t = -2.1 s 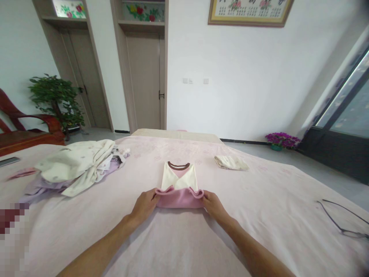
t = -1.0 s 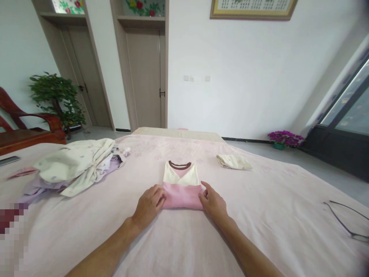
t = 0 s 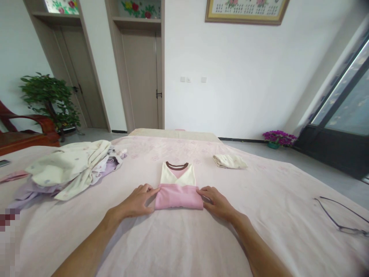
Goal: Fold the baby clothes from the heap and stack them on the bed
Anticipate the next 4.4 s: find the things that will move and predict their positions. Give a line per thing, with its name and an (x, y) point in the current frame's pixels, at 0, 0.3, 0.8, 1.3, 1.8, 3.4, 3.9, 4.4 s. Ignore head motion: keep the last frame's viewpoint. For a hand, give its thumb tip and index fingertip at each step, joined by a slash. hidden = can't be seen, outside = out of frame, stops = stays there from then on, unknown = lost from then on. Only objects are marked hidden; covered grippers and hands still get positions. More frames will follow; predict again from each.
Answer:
pink baby shirt with cream sleeves and brown collar: (179, 187) (179, 186) (179, 186) (178, 183) (178, 196) (178, 184) (179, 184) (181, 175)
left hand: (151, 208)/(162, 189) (154, 203)/(163, 190) (156, 194)/(164, 189) (159, 188)/(162, 188) (157, 197)/(160, 198) (166, 175)/(166, 170) (170, 177)/(164, 176) (161, 178)/(165, 177)
right hand: (203, 203)/(196, 192) (202, 198)/(194, 191) (200, 194)/(195, 194) (199, 191)/(194, 188) (200, 196)/(194, 198) (191, 179)/(190, 175) (194, 179)/(195, 178) (201, 176)/(198, 175)

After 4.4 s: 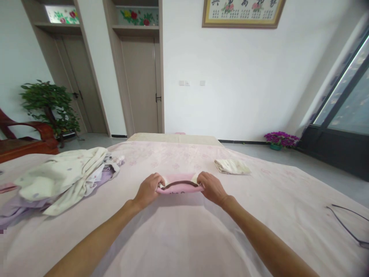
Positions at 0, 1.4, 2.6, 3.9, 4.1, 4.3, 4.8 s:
pink baby shirt with cream sleeves and brown collar: (180, 185) (187, 198) (183, 203) (229, 169) (234, 166) stops
left hand: (159, 189)/(163, 187) (195, 225)/(197, 223) (169, 196)/(166, 189) (160, 189)/(159, 183) stops
right hand: (202, 185)/(198, 185) (218, 192)/(213, 186) (190, 195)/(193, 190) unknown

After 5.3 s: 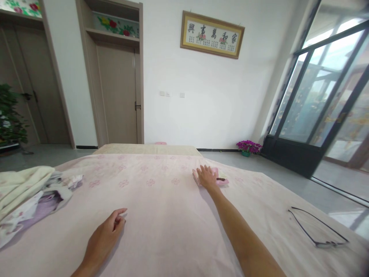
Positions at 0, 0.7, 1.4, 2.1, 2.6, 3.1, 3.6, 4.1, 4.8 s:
cream patterned baby shirt with lilac collar: (20, 186) (20, 186) (20, 186) (20, 186) outside outside (106, 271) (119, 264) (119, 266)
left hand: (123, 218)/(125, 211) (127, 220)/(130, 212) (125, 222)/(131, 218) (83, 229)/(95, 216) outside (65, 204)/(69, 198) (114, 259)/(125, 244) stops

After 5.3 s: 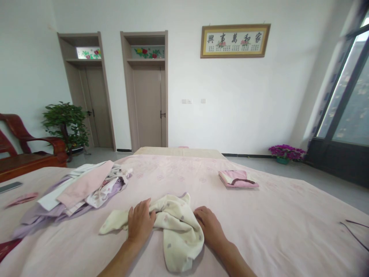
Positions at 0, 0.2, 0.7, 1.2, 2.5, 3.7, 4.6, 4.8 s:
cream patterned baby shirt with lilac collar: (173, 223) (174, 224) (175, 228) (180, 232) (191, 231) (184, 221) (179, 230) (179, 229)
left hand: (151, 210)/(152, 200) (152, 210)/(153, 205) (164, 219)/(167, 216) (177, 240)/(185, 223) (171, 217)/(169, 220) (124, 169)/(118, 167) (171, 204)/(170, 195) (171, 205)/(169, 195)
right hand: (198, 219)/(192, 219) (198, 217)/(192, 217) (188, 229)/(183, 225) (185, 222)/(186, 221) (225, 202)/(222, 198) (225, 169)/(225, 172) (212, 210)/(205, 191) (227, 218)/(215, 203)

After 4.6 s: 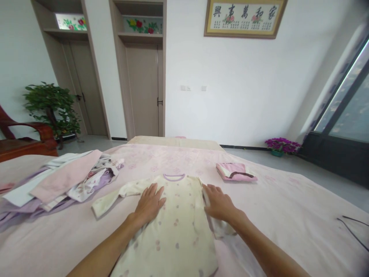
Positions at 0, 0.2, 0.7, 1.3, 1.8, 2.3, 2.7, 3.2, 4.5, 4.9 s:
cream patterned baby shirt with lilac collar: (173, 225) (172, 224) (173, 226) (173, 226) (177, 227) (173, 219) (174, 217) (172, 222) stops
right hand: (209, 207)/(202, 186) (224, 215)/(212, 198) (238, 196)/(234, 190) (229, 252)/(217, 234) (253, 210)/(247, 208) (246, 191)/(248, 190) (251, 194)/(250, 187) (227, 200)/(227, 189) outside/(218, 250) outside/(221, 269)

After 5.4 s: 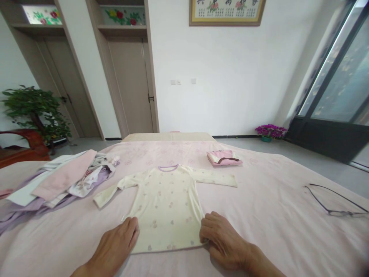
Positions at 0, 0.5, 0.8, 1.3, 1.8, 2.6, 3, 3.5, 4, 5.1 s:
cream patterned baby shirt with lilac collar: (168, 206) (169, 206) (169, 206) (169, 206) (169, 206) (162, 208) (163, 204) (163, 204) (163, 204) (160, 208)
left hand: (134, 229)/(135, 233) (169, 204)/(164, 190) (163, 203)/(156, 190) (155, 206)/(150, 191) (120, 199)/(125, 196) (99, 181)/(97, 174) (141, 177)/(145, 169) (162, 179)/(157, 172) unknown
right hand: (217, 251)/(206, 246) (199, 232)/(192, 209) (197, 203)/(191, 201) (185, 200)/(186, 188) (177, 198)/(179, 185) (178, 197)/(179, 185) (180, 195)/(178, 186) (177, 174)/(180, 167) (171, 175)/(177, 167) (163, 185)/(168, 174)

